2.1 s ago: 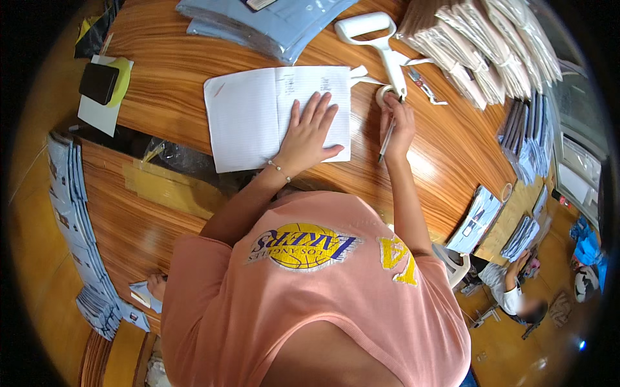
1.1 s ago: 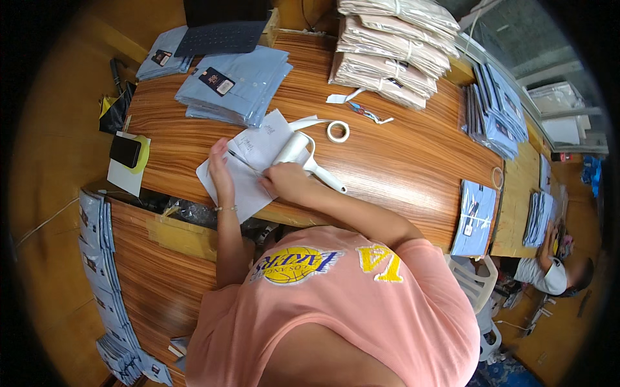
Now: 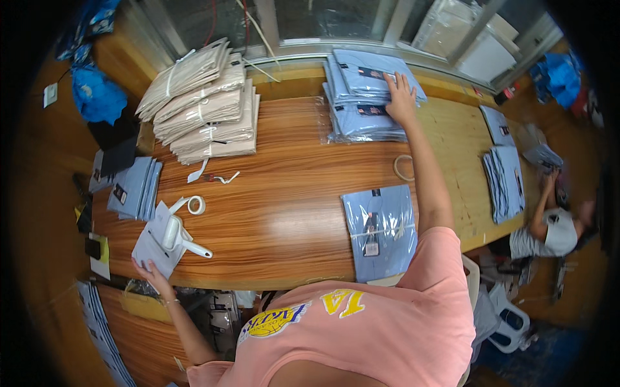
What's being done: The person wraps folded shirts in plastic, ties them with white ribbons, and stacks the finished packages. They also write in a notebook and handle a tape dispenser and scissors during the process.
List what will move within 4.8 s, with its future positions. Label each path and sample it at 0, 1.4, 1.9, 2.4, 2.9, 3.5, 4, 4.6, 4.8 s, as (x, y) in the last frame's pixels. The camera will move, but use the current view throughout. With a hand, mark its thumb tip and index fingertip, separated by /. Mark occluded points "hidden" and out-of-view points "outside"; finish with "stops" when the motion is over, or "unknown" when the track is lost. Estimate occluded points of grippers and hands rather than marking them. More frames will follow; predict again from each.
roll of white ribbon: (196, 205) (196, 205) (196, 205) (196, 205) (193, 204) (198, 199) (134, 211) (167, 192) (170, 195)
stack of plastic-wrapped blue shirts: (376, 75) (267, 236) (266, 232) (259, 238) stops
white ribbon strip: (177, 205) (177, 205) (177, 205) (177, 205) (178, 205) (195, 183) (190, 214) (235, 189) (238, 196)
left hand: (146, 261)/(132, 258) (259, 222)/(258, 202) (253, 213)/(250, 196) (266, 237)/(262, 217) (207, 200)/(207, 188) (213, 205)/(212, 194) (138, 204)/(141, 191) (183, 198)/(183, 184) (211, 200)/(210, 179)
right hand: (394, 99)/(386, 75) (262, 223)/(262, 202) (260, 213)/(261, 192) (268, 227)/(266, 208) (269, 222)/(268, 204) (268, 216)/(266, 196) (208, 239)/(210, 239) (303, 194)/(300, 196) (291, 193)/(293, 201)

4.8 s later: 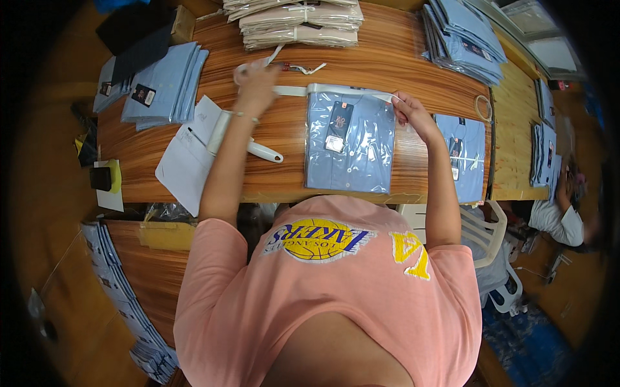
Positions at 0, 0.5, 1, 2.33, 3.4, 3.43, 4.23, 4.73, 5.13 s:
roll of white ribbon: (245, 74) (274, 81) (274, 81) (274, 81) (276, 77) (276, 77) (285, 93) stops
white ribbon strip: (327, 89) (353, 86) (387, 96) (368, 83) (385, 119) (385, 118) (344, 111) (347, 161) (342, 154)
left hand: (278, 93)/(280, 68) (318, 90)/(316, 78) (333, 104)/(327, 113) (314, 109)/(319, 117) (281, 96)/(280, 92) (281, 95)/(280, 91) (318, 116)/(304, 98) (367, 145)/(342, 125) (305, 190)/(304, 189)
right hand: (393, 98)/(391, 107) (399, 92)/(395, 105) (457, 59)/(454, 75) (417, 56)/(415, 73) (345, 109)/(342, 109) (345, 110)/(343, 110) (355, 107)/(353, 105) (392, 95)/(387, 91) (425, 54)/(425, 61)

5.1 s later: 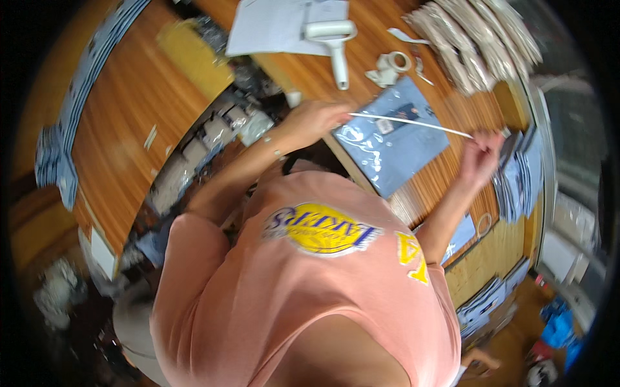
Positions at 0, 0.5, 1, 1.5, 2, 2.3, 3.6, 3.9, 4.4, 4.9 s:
white ribbon strip: (411, 122) (427, 149) (442, 134) (465, 178) (441, 170) (431, 150) (437, 133) (439, 129) (437, 122) (434, 117)
left hand: (345, 119)/(342, 120) (337, 110)/(329, 108) (373, 52)/(375, 50) (381, 87)/(382, 78) (406, 18)/(406, 18) (406, 32)/(410, 34) (453, 89)/(450, 98) (457, 92)/(455, 102) (458, 101)/(449, 115) (456, 104)/(463, 101)
right hand: (504, 140)/(500, 143) (517, 200)/(513, 197) (504, 218)/(500, 216) (510, 242)/(508, 237) (463, 140)/(456, 140) (407, 75)/(403, 73) (464, 112)/(463, 106) (460, 106)/(462, 104) (458, 109)/(460, 105) (455, 112)/(456, 114)

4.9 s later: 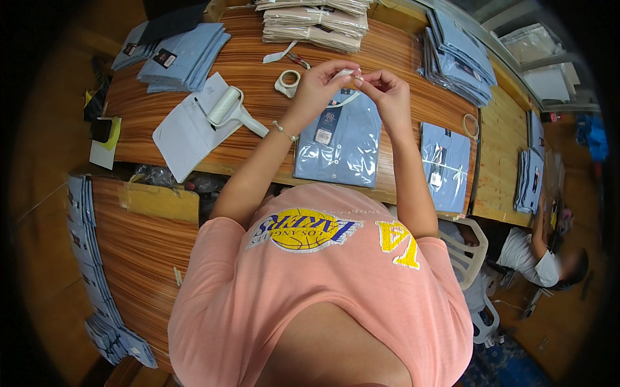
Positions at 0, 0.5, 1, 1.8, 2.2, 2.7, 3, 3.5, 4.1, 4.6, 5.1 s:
white ribbon strip: (346, 101) (343, 99) (354, 91) (349, 111) (348, 105) (343, 100) (346, 94) (347, 96) (347, 101) (337, 96) (336, 96)
left hand: (350, 76)/(353, 66) (349, 74)/(348, 72) (354, 90)/(353, 85) (343, 76)/(349, 79) (339, 72)/(346, 76) (342, 73)/(337, 71) (349, 80)/(345, 76) (341, 70)/(345, 72) (354, 84)/(354, 80) (337, 79)/(332, 76) (335, 76)/(324, 78)
right hand: (356, 81)/(359, 81) (359, 74)/(353, 71) (360, 77)/(356, 76) (353, 90)/(359, 82) (353, 92)/(361, 84) (344, 86)/(343, 80) (352, 84)/(351, 79) (356, 81)/(357, 72) (359, 85)/(370, 75) (339, 87)/(351, 81) (345, 86)/(344, 80)

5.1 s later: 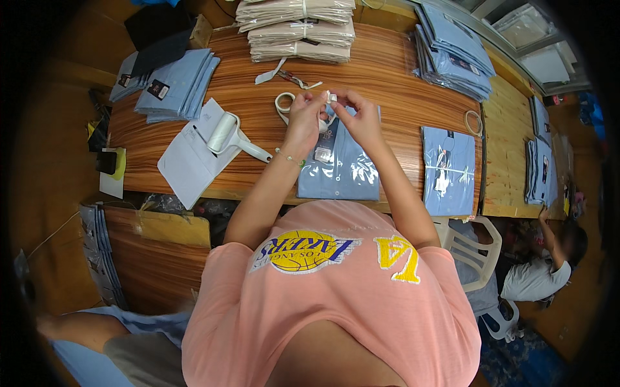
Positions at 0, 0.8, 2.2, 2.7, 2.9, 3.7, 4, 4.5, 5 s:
white ribbon strip: (328, 112) (330, 96) (387, 150) (289, 139) (282, 132) (280, 121) (283, 114) (285, 113) (294, 114)
small red-handled snips: (293, 78) (293, 78) (293, 78) (293, 78) (293, 78) (294, 134) (284, 138) (282, 133) (291, 134)
left hand: (325, 92)/(315, 95) (325, 100)/(328, 101) (284, 149)/(276, 148) (237, 135)/(235, 128) (240, 121)/(240, 115) (264, 123)/(281, 111) (268, 123)/(288, 108) (273, 127)/(294, 107) (280, 132)/(301, 107)
right hand: (336, 101)/(335, 94) (330, 106)/(329, 105) (401, 150)/(397, 152) (399, 120)/(401, 115) (322, 83)/(325, 78) (297, 119)/(290, 126) (286, 122)/(279, 135) (282, 118)/(279, 128) (290, 119)/(289, 130)

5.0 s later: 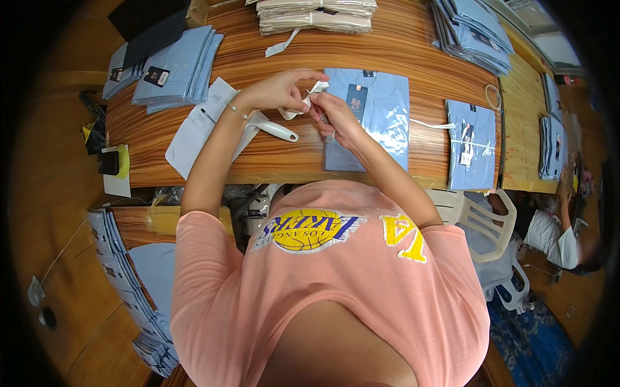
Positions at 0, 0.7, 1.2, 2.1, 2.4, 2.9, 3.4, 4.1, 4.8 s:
white ribbon strip: (319, 89) (313, 109) (317, 110) (369, 106) (376, 117) (373, 121) (363, 114) (356, 114) (376, 119)
small red-handled snips: (320, 111) (409, 65) stops
left hand: (305, 110)/(325, 82) (304, 103)/(307, 92) (288, 102)/(281, 114) (379, 118)/(379, 106) (380, 115)/(370, 125) (374, 121)/(370, 123) (400, 128)/(396, 127) (391, 126)/(393, 125) (369, 120)/(368, 105)
right hand: (315, 95)/(314, 107) (419, 89)/(423, 81) (442, 120)/(440, 117) (385, 109)/(382, 104) (383, 126)/(383, 121) (399, 126)/(399, 123) (405, 133)/(407, 135) (400, 131)/(399, 127) (395, 120)/(399, 119)

